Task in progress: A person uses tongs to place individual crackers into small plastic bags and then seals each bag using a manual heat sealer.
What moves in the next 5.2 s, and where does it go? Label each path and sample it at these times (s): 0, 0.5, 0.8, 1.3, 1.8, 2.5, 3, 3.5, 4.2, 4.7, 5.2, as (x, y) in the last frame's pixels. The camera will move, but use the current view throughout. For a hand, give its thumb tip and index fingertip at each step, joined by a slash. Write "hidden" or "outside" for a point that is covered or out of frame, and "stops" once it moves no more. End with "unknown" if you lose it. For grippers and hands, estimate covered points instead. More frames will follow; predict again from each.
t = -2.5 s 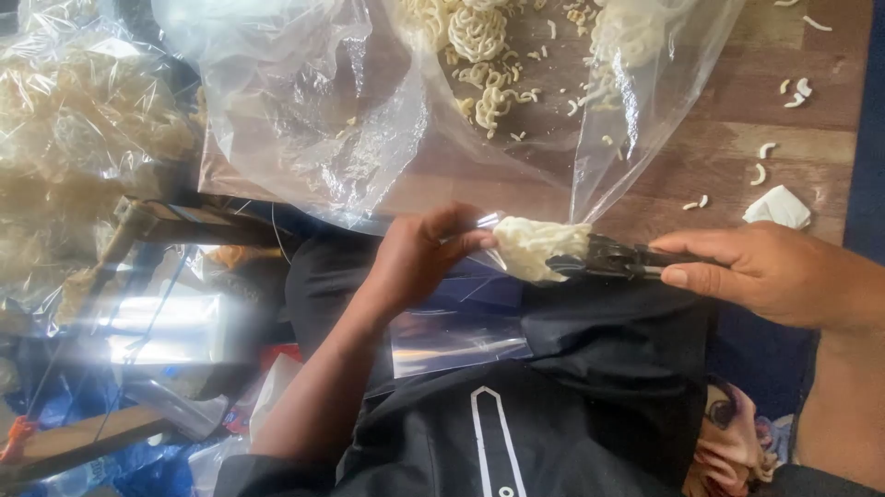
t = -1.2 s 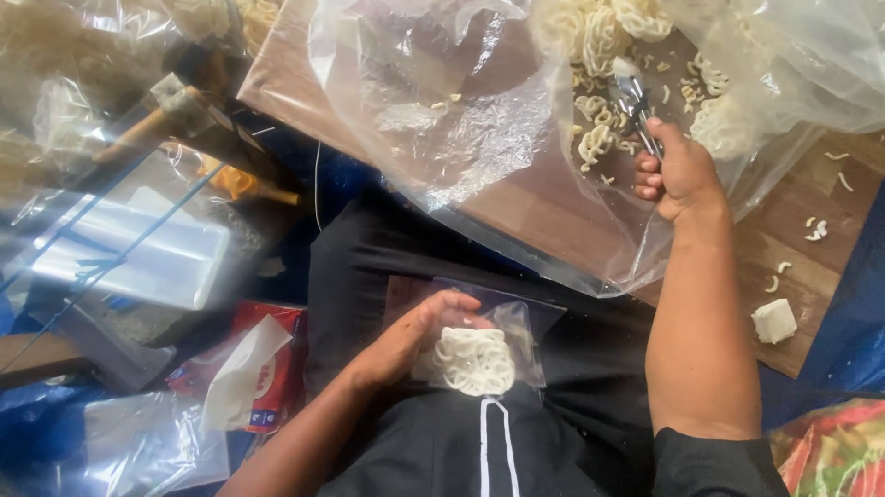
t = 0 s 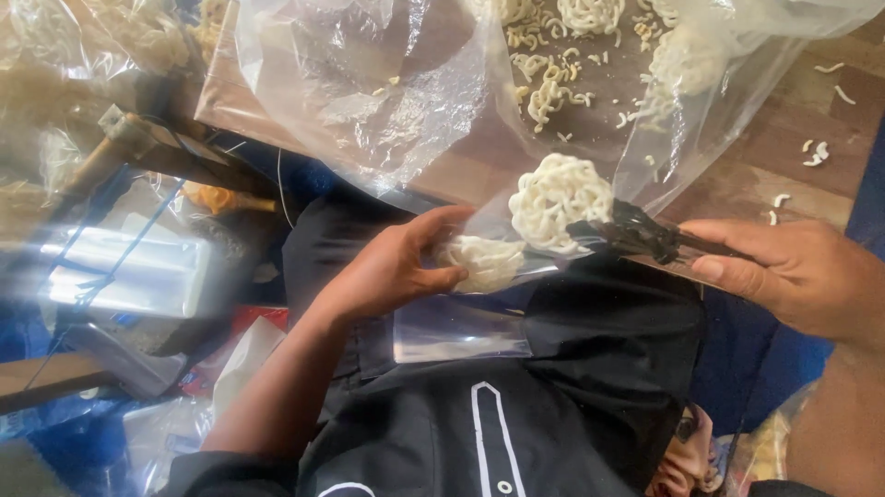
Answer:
metal tongs: (650, 237) (598, 294) (602, 270) (643, 186) stops
small clear plastic bag: (501, 251) (483, 292) (459, 309) (417, 275) (308, 261) (156, 296) (132, 309) (132, 299) (130, 292) (182, 306) hidden
round white cracker: (484, 262) (476, 308) (451, 325) (438, 293) (317, 273) (178, 292) (165, 306) (166, 298) (162, 295) (207, 303) hidden
round white cracker: (560, 203) (506, 279) (460, 300) (396, 261) (298, 261) (155, 308) (136, 325) (132, 315) (128, 310) (171, 316) hidden
left hand: (461, 279)/(474, 213) (456, 306)/(472, 254) (453, 323)/(471, 267) (371, 239)/(390, 224) (241, 249)/(236, 230) (99, 346)/(87, 339) (82, 352)/(71, 347) (47, 358)/(35, 361) (37, 349)/(29, 359) (234, 338)/(206, 309) (246, 232)/(241, 199)
right hand: (711, 267)/(687, 240) (667, 315)/(642, 286) (656, 291)/(622, 262) (481, 246)/(483, 193) (310, 188)/(306, 170) (151, 231)/(168, 222) (130, 248)/(122, 246) (94, 228)/(129, 213) (93, 222)/(133, 209) (142, 239)/(168, 222) (410, 258)/(407, 254)

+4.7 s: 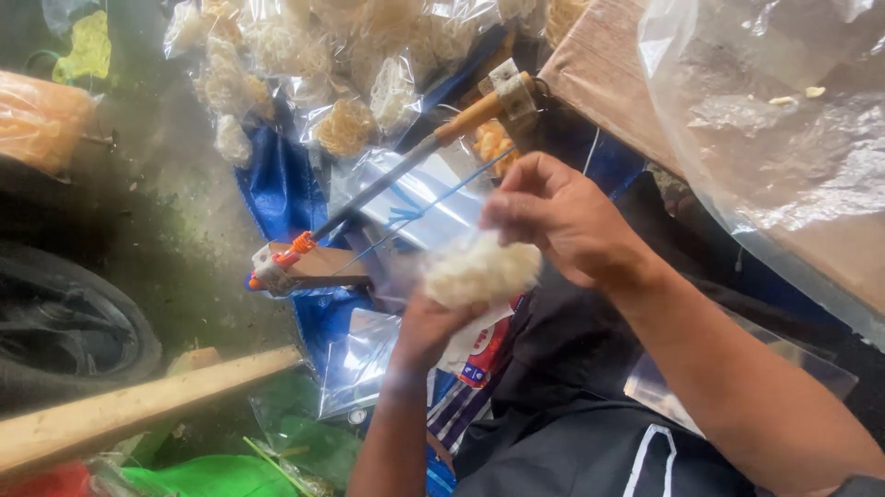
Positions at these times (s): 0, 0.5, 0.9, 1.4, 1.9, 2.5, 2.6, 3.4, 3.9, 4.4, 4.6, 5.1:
small clear plastic bag: hidden (638, 342) (676, 362) (662, 395) (666, 393) (671, 395) (673, 395) (671, 393) (673, 393) (683, 397) (675, 393) (739, 381)
left hand: (486, 310)/(471, 268) (570, 228)/(568, 186) (665, 265)/(644, 239) (715, 324)/(683, 308) (737, 346)/(719, 321) (740, 346)/(720, 321) (741, 347)/(723, 322) (739, 344)/(720, 321) (741, 345)/(722, 321) (772, 361)/(735, 344) (699, 407)/(692, 358) (675, 318)/(663, 310)
right hand: (487, 200)/(506, 188) (696, 319)/(684, 306) (772, 360)/(755, 345) (730, 368)/(711, 351) (729, 322)/(706, 341) (736, 330)/(715, 356) (734, 328)/(718, 360) (733, 327)/(715, 358) (736, 330)/(721, 358) (736, 330)/(715, 355) (739, 336)/(712, 336) outside/(797, 395)

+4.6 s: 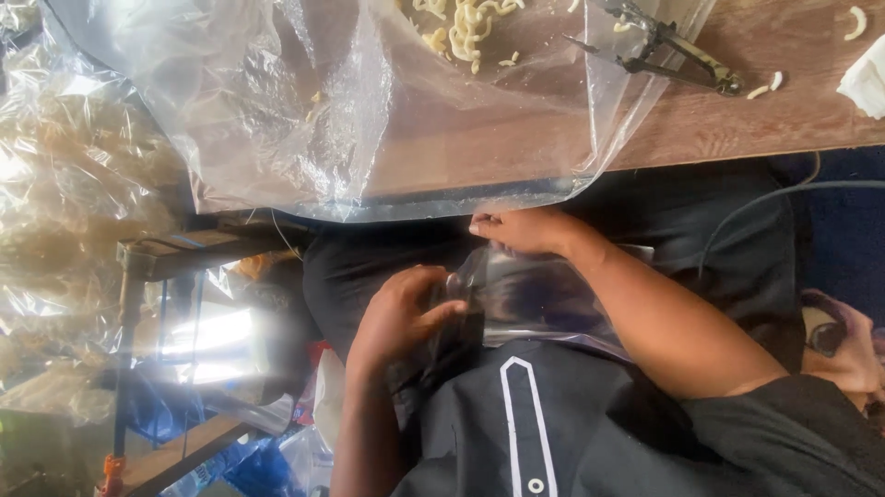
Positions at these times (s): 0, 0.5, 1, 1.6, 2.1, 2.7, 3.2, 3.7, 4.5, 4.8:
metal tongs: (657, 48) (657, 48) (657, 48) outside outside (557, 7) (596, 157) (552, 246) outside outside
small clear plastic bag: (477, 304) (425, 289) (468, 337) (394, 286) (368, 286) (389, 283) (415, 277) (431, 293) (396, 302) (398, 296)
round white cracker: hidden hidden hidden outside outside outside (497, 157) (477, 255) (360, 270) (371, 268)
left hand: (464, 311)/(450, 278) (352, 292)/(353, 290) (446, 376)/(446, 337) (364, 288)/(368, 276) (348, 286)/(357, 275) (368, 256)/(372, 247) (407, 251)/(395, 236) (429, 290)/(441, 246) (318, 298)/(353, 247) (366, 312)/(372, 249)
right hand: (478, 228)/(481, 237) (507, 290)/(450, 268) (471, 365)/(490, 353) (703, 40)/outside outside (628, 25)/(615, 8) (678, 168)/(649, 128) (630, 246)/(603, 214) outside outside

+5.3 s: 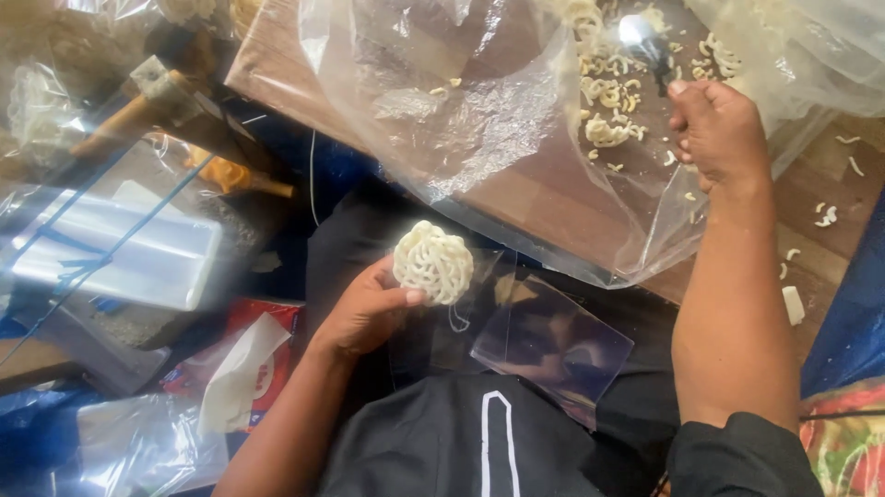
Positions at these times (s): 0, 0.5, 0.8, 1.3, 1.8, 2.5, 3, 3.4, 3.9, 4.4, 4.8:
metal tongs: (653, 58) (635, 38) (691, 88) (651, 241) (652, 275) (557, 343) (605, 281) (719, 205) stops
small clear plastic bag: (449, 304) (462, 311) (470, 298) (511, 321) (508, 324) (503, 335) (489, 336) (496, 300) (464, 278) (368, 284) (273, 294)
round white cracker: (433, 262) (449, 277) (449, 263) (527, 290) (520, 309) (482, 354) (468, 342) (482, 303) (463, 300) (373, 300) (277, 311)
round white cracker: hidden (588, 16) (661, 47) (585, 206) (588, 239) (506, 336) (484, 333) (494, 291) (467, 289) (370, 291) (271, 303)
left hand: (418, 299)/(437, 254) (433, 311)/(452, 270) (436, 297)/(450, 253) (507, 322)/(518, 268) (503, 321)/(507, 261) (487, 353)/(488, 294) (474, 305)/(487, 293) (465, 242)/(465, 235) (428, 255)/(407, 233) (297, 268)/(302, 250) (156, 307)/(164, 303)
right hand: (678, 87)/(674, 96) (656, 59)/(648, 67) (720, 125)/(712, 125) (723, 282)/(695, 249) (719, 306)/(696, 276) (616, 348)/(592, 339) (666, 312)/(644, 282) (604, 333)/(591, 260) (522, 245)/(506, 239) (415, 243)/(405, 240) (311, 218)/(320, 226)

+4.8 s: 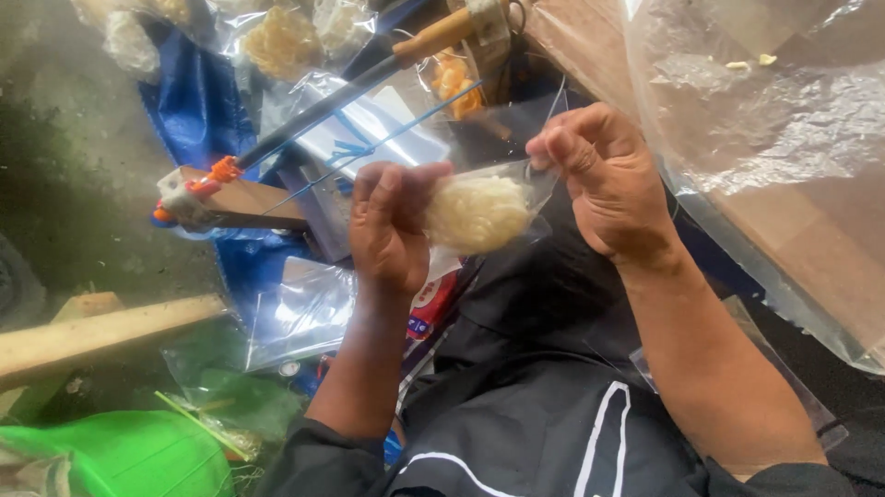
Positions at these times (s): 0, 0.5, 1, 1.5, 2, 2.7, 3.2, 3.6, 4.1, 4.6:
small clear plastic bag: (484, 200) (406, 180) (374, 177) (373, 163) (372, 159) (585, 300) hidden hidden hidden hidden
round white cracker: (474, 218) (415, 195) (380, 197) (377, 181) (374, 177) (576, 319) hidden hidden hidden hidden
round white cracker: (480, 208) (417, 187) (382, 189) (380, 173) (377, 169) (585, 313) hidden hidden hidden hidden
small clear plastic bag: hidden hidden hidden hidden hidden hidden (768, 390) (752, 344) (731, 291) (723, 340)
stack of flat clear plastic bags: (733, 380) (733, 380) (733, 380) (733, 380) (733, 380) (733, 380) (746, 390) (764, 373) (718, 377) (718, 369)
left hand: (385, 177)/(393, 176) (346, 214)/(333, 193) (292, 190)/(282, 176) (281, 181)/(268, 176) (280, 175)/(267, 178) (546, 327)/(562, 274) (636, 231)/(651, 196) (669, 285)/(688, 230) (684, 237)/(665, 253) (686, 412)/(768, 336)
right hand: (556, 133)/(557, 146) (460, 138)/(442, 118) (408, 111)/(399, 89) (397, 86)/(407, 74) (394, 89)/(410, 82) (647, 227)/(658, 200) (789, 345)/(811, 315) (762, 358)/(766, 332) (769, 356)/(769, 318) (742, 392)/(752, 395)

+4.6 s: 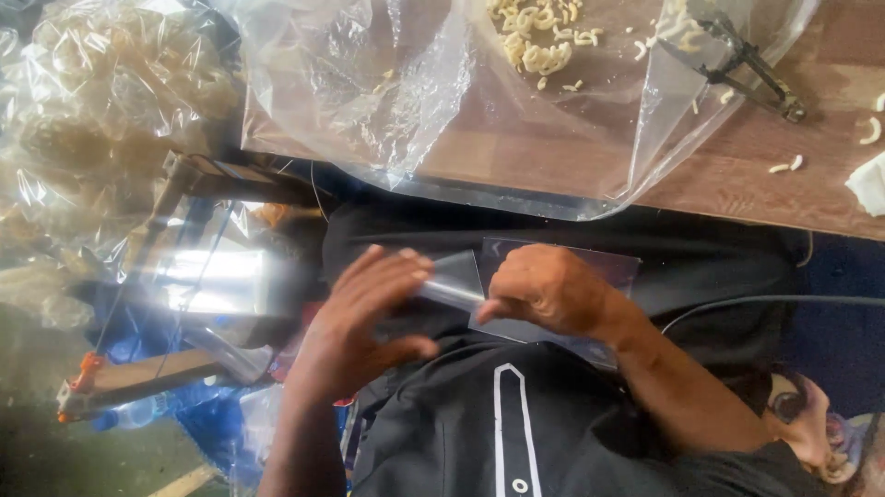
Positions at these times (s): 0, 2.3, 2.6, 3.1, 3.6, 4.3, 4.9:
metal tongs: (733, 66) hidden (796, 9) outside outside outside (681, 32)
small clear plastic bag: (449, 287) (391, 293) (392, 291) stops
left hand: (442, 358)/(428, 274) (354, 268)/(360, 268) stops
right hand: (479, 316)/(507, 309) outside (832, 46)/(827, 26) (775, 2)/(815, 10) outside outside (716, 25)/(699, 60)

